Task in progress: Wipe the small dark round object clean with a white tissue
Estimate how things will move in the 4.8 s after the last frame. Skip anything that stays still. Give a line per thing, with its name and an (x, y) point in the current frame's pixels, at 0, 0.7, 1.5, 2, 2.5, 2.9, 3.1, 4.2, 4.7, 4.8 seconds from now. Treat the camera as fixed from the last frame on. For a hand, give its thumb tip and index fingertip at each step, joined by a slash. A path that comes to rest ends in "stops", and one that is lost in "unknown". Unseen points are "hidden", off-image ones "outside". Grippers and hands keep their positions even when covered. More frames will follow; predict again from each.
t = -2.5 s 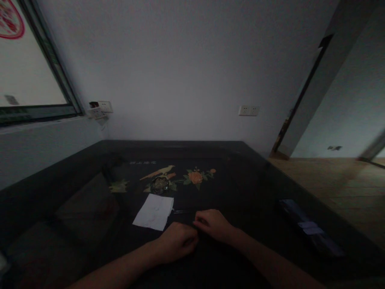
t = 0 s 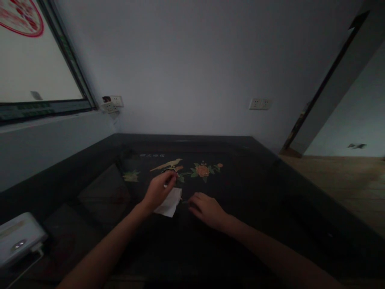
small dark round glass dish: (170, 175) (170, 175) (169, 176) (184, 186) (197, 187) (198, 188) (197, 186) (197, 185) (191, 177) (192, 179)
white tissue: (169, 203) (163, 202) (171, 200) (215, 195) (216, 189) (214, 190) (213, 191) (207, 178) (196, 188) (196, 188)
left hand: (174, 178)/(177, 178) (168, 178)/(168, 170) (171, 183)/(166, 168) (185, 193)/(181, 176) (199, 200)/(194, 178) (201, 198)/(195, 180) (201, 197)/(195, 178) (189, 178)/(192, 173) (187, 178)/(199, 178) (187, 179)/(198, 179)
right hand: (190, 209)/(188, 206) (168, 203)/(168, 195) (181, 202)/(174, 190) (225, 199)/(218, 187) (216, 191)/(216, 176) (212, 191)/(210, 186) (212, 193)/(210, 190) (212, 188)/(205, 175) (200, 200)/(191, 188) (199, 200)/(190, 188)

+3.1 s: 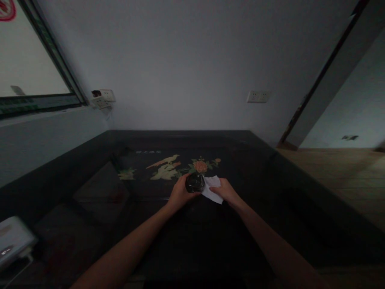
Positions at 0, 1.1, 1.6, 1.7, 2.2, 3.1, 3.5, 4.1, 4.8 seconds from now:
small dark round glass dish: (195, 183) (195, 181) (189, 174) (189, 175) (193, 181) (196, 184) stops
white tissue: (212, 189) (204, 177) (194, 187) (193, 188) (196, 187) (194, 194) (194, 194) (195, 191) (197, 192)
left hand: (199, 193)/(193, 175) (187, 175)/(189, 169) (184, 175)/(197, 175) (185, 176)/(196, 176) (185, 173)/(191, 171) (190, 175)/(197, 172) stops
right hand: (211, 190)/(209, 186) (211, 184)/(203, 171) (199, 198)/(188, 185) (197, 197)/(187, 185) (197, 194)/(193, 188) (193, 200)/(190, 194) (196, 199)/(190, 192) (193, 196)/(189, 193) (193, 197)/(189, 190)

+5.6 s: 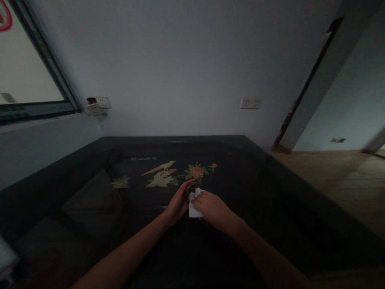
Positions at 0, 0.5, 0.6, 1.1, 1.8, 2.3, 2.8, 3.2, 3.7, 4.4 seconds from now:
white tissue: (195, 205) (193, 194) (193, 195) (196, 203) (191, 195) (195, 202) (192, 197) (192, 196) (194, 199) (194, 195)
right hand: (198, 208)/(194, 206) (188, 207)/(183, 195) (188, 207)/(183, 194) (199, 207)/(191, 206) (188, 207)/(183, 194) (198, 206)/(192, 207) (192, 206)/(185, 200) (191, 204)/(188, 204) (197, 204)/(193, 198) (192, 197)/(187, 199)

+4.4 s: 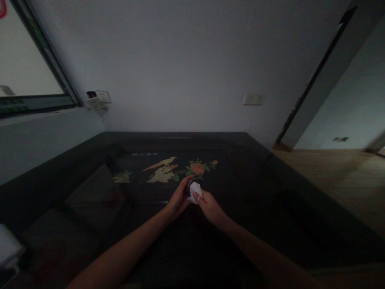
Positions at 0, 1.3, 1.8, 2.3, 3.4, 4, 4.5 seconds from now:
white tissue: (195, 192) (194, 192) (195, 198) (194, 196) (194, 191) (193, 201) (194, 193)
right hand: (192, 194)/(188, 196) (192, 195)/(187, 194) (198, 200)/(194, 202) (196, 208)/(190, 202) (192, 195)/(188, 198) (196, 208)/(192, 201) (190, 201)/(187, 196)

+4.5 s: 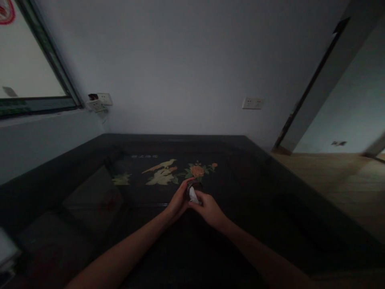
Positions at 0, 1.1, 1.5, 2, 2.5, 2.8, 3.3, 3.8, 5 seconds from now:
white tissue: (193, 195) (193, 203) (197, 194) (191, 201) (198, 194) (202, 193) (192, 193) (193, 197) (193, 196)
left hand: (188, 182)/(194, 179) (188, 181)/(194, 179) (189, 182)/(195, 180) (189, 182)/(194, 179) (193, 188)/(197, 181) (192, 189)/(197, 184) (186, 179)/(196, 182) (187, 180)/(196, 183) (192, 184)/(197, 181)
right hand: (190, 203)/(186, 198) (198, 204)/(192, 205) (192, 201)/(189, 196) (194, 209)/(189, 203) (203, 197)/(195, 196) (200, 195)/(194, 191) (193, 204)/(187, 188) (199, 200)/(192, 196) (199, 203)/(194, 201)

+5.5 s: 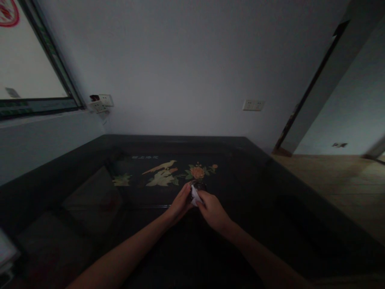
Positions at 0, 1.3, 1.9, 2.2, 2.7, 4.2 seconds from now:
right hand: (200, 201)/(192, 199) (191, 208)/(191, 201) (200, 204)/(194, 202) (196, 200)/(188, 194) (200, 205)/(196, 203) (201, 202)/(191, 200)

